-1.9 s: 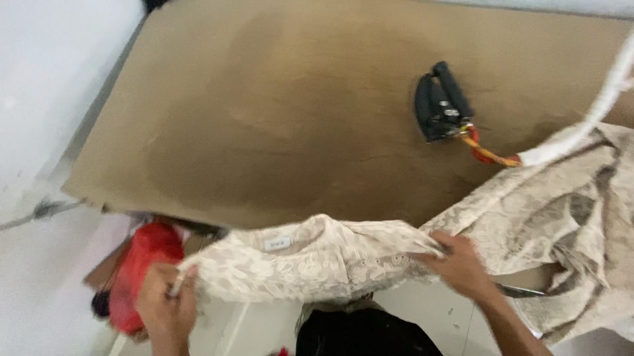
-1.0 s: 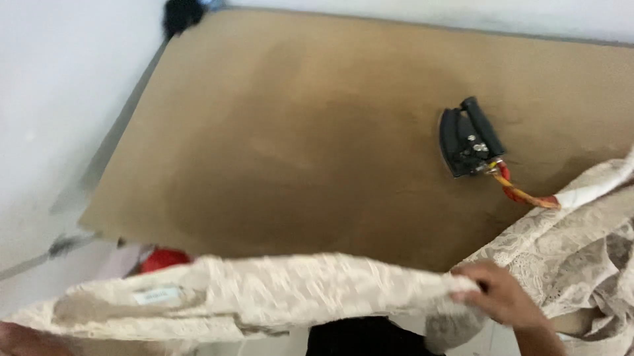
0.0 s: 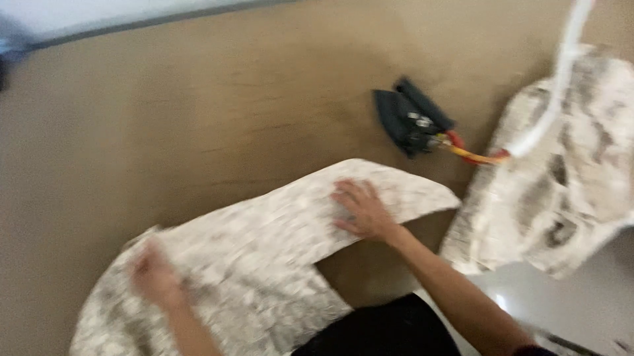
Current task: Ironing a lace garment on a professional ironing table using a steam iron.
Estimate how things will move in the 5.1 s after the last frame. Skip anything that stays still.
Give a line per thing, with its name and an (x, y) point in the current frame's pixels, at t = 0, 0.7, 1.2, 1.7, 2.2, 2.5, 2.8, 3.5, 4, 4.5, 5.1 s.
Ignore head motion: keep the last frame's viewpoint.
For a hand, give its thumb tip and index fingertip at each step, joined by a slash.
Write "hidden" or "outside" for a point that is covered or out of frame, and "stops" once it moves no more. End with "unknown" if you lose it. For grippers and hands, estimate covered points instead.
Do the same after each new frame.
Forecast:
cream lace blouse: (243, 272) (206, 283) (214, 274) (211, 277) (228, 250) (214, 283) stops
black steam iron: (411, 119) (411, 119) (411, 119) (411, 119) (411, 119) (411, 119) (393, 113) (403, 154) (411, 219) (310, 245) (425, 170)
left hand: (153, 252)/(154, 255) (49, 300)/(64, 319) (227, 255)/(197, 253) (326, 251)/(300, 222) (364, 220)/(353, 201) (443, 216)/(442, 194) (441, 217)/(440, 194) (437, 225)/(440, 207) (291, 280)/(292, 251) (260, 279)/(244, 261) (324, 236)/(316, 225)
right hand: (334, 222)/(332, 195) (436, 150)/(436, 150) (416, 189)/(425, 188) (431, 202)/(433, 199) (438, 204)/(446, 203) (443, 174)/(441, 178) (402, 85)/(407, 84) (393, 131)/(412, 134) (401, 222)/(409, 206) (280, 265)/(292, 243) (410, 153)/(423, 154)

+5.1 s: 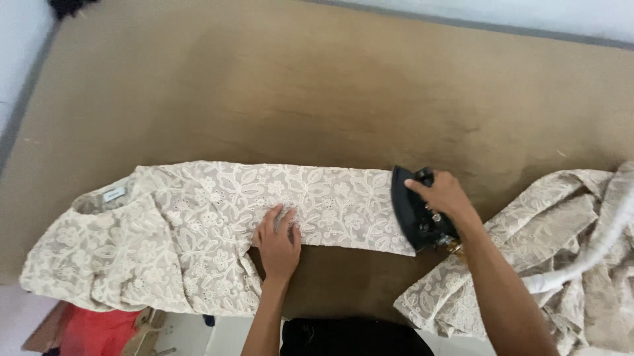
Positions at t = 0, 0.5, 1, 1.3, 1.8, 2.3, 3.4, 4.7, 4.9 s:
cream lace blouse: (193, 232) (193, 232) (194, 231) (186, 223) (187, 242) (218, 225) (341, 233) (359, 303) (377, 254)
black steam iron: (421, 210) (340, 214) (236, 146) (219, 185) (184, 165) (333, 182) (475, 129) stops
left hand: (295, 225)/(294, 212) (169, 208)/(157, 196) (124, 167)/(129, 168) (112, 156)/(124, 161) (28, 203)/(37, 189) (145, 216)/(145, 213) (317, 198)/(309, 198) (133, 268)/(135, 256) (164, 196)/(146, 205)
right hand: (406, 183)/(422, 192) (302, 211)/(326, 197) (181, 151)/(214, 136) (155, 169)/(183, 163) (117, 154)/(143, 149) (301, 152)/(322, 155) (450, 241)/(456, 218) unknown

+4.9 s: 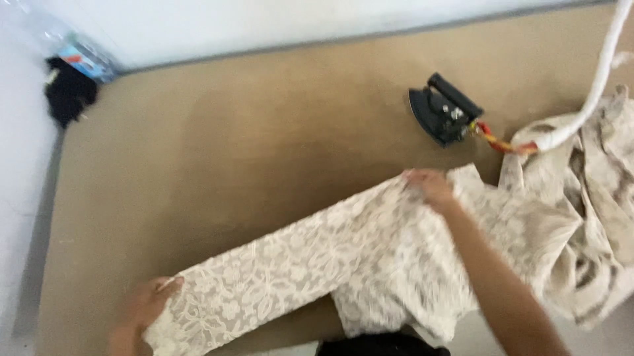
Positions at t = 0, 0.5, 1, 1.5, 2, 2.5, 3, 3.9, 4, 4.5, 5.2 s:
cream lace blouse: (401, 257) (405, 243) (423, 244) (411, 242) (406, 268) (386, 242) (400, 269) (385, 278) (386, 270) (390, 275) (347, 263)
black steam iron: (444, 111) (444, 111) (444, 111) (429, 111) (380, 229) (349, 160) (356, 151) (356, 151) (356, 151) (356, 151) (349, 157)
left hand: (182, 279)/(167, 294) (356, 195)/(347, 193) (357, 191)/(347, 190) (345, 188)/(342, 197) (341, 191)/(335, 201) (275, 263)/(268, 259) (156, 350)/outside (151, 332)/(147, 330) (154, 336)/(147, 336) (149, 333)/(145, 338) (148, 337)/(146, 346)
right hand: (413, 179)/(410, 176) (386, 183)/(387, 187) (387, 177)/(396, 183) (430, 93)/(439, 104) (364, 213)/(381, 195) (328, 140)/(346, 136) (340, 229)/(343, 201) (316, 253)/(321, 223) (313, 256)/(317, 228) (300, 266)/(295, 238) (328, 146)/(336, 133)

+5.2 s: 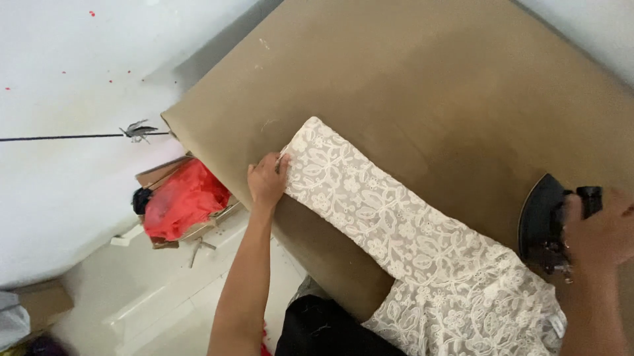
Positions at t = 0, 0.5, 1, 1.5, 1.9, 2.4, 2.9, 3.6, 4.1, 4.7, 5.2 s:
cream lace blouse: (456, 287) (448, 302) (430, 248) (417, 256) (417, 256) (443, 274) (436, 264) (440, 263) (442, 266) (445, 274) (443, 268)
black steam iron: (550, 222) (421, 247) (330, 218) (307, 137) (305, 161) (366, 196) (343, 202) stops
left hand: (287, 158)/(280, 161) (285, 158)/(278, 163) (282, 157)/(272, 157) (269, 170)/(261, 172) (259, 168)/(257, 168) (283, 157)/(280, 147) (286, 165)/(287, 158) (288, 157)/(288, 144) (286, 164)/(288, 152) (293, 174)/(297, 173) (291, 170)/(290, 163)
right hand: (562, 196)/(584, 195) (412, 238)/(430, 235) (295, 203)/(321, 207) (270, 107)/(300, 116) (266, 137)/(295, 142) (341, 165)/(368, 172) (308, 171)/(337, 176) stops

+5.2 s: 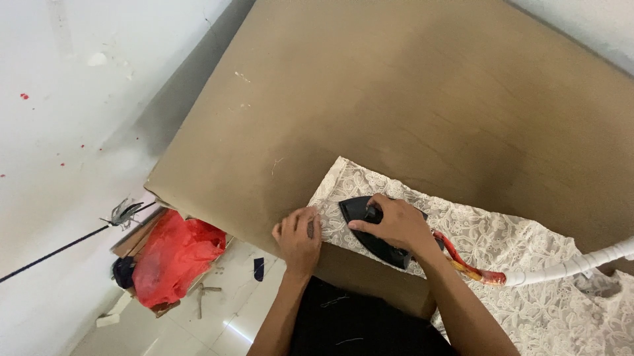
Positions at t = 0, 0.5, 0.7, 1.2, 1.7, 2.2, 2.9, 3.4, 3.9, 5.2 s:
cream lace blouse: (490, 259) (490, 258) (490, 257) (490, 257) (490, 256) (490, 259) (490, 258) (490, 258) (490, 257) (534, 306)
black steam iron: (380, 228) (381, 230) (381, 230) (380, 230) (380, 229) (381, 231) (381, 230) (381, 230) (380, 231) (427, 264)
left hand: (317, 216)/(315, 210) (296, 196)/(295, 191) (304, 198)/(299, 189) (304, 192)/(301, 191) (300, 183)/(300, 185) (298, 184)/(302, 187) (297, 186)/(303, 187) (297, 183)/(304, 185) (302, 189)/(305, 188) (361, 196)/(354, 173)
right hand: (351, 224)/(371, 211) (350, 224)/(371, 212) (350, 225)/(371, 212) (350, 225)/(370, 212) (350, 225)/(369, 212) (351, 226)/(371, 212) (350, 226)/(370, 213) (350, 225)/(370, 213) (350, 225)/(371, 211) (404, 255)/(420, 252)

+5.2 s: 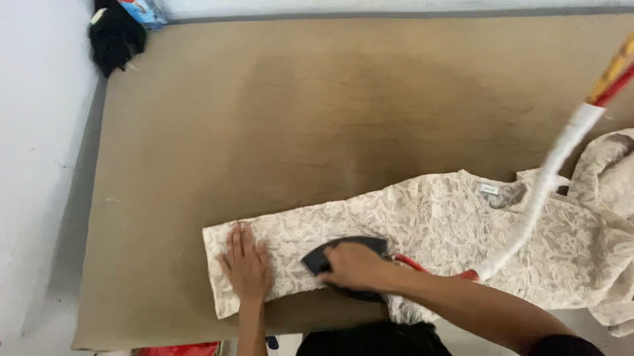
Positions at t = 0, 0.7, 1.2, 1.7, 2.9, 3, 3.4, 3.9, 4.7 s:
cream lace blouse: (451, 237) (451, 237) (452, 247) (389, 333) (370, 230) (370, 230) (356, 235) stops
black steam iron: (347, 267) (389, 115) (387, 104) stops
left hand: (260, 243)/(247, 226) (410, 200)/(391, 184) (373, 223)/(361, 227) outside (142, 220)/(151, 216) (199, 223)/(152, 227) (262, 310)/(253, 314) (261, 285)/(245, 274) (349, 168)/(323, 150)
right hand: (316, 275)/(335, 261) (401, 113)/(397, 95) (527, 225)/(529, 211) (585, 291)/(582, 288) (543, 165)/(591, 133) (530, 180)/(568, 162) (470, 270)/(474, 278) (459, 243)/(468, 231) (365, 111)/(378, 77)

